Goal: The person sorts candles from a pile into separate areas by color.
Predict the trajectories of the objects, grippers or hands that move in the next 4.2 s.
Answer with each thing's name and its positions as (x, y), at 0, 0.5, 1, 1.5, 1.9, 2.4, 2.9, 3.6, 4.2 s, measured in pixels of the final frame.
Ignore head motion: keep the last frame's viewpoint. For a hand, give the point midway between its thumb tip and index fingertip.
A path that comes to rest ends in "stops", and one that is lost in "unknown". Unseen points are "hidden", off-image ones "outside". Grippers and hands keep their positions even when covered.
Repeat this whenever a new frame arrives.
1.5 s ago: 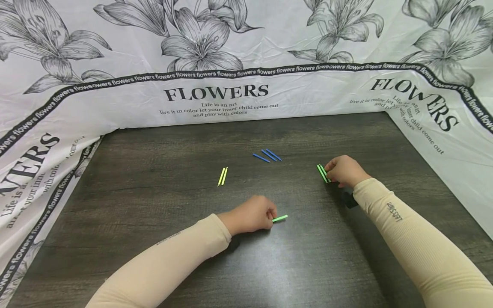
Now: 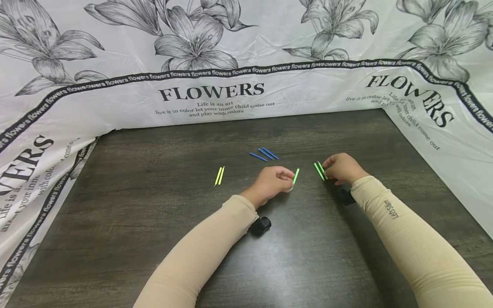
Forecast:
green candle: (296, 177) (302, 171) (309, 168) (311, 167) (312, 165) (313, 166) (313, 170) stops
left hand: (292, 183) (299, 176) (307, 171) (309, 170) (309, 169) (310, 169) (312, 171) (315, 170) (308, 163)

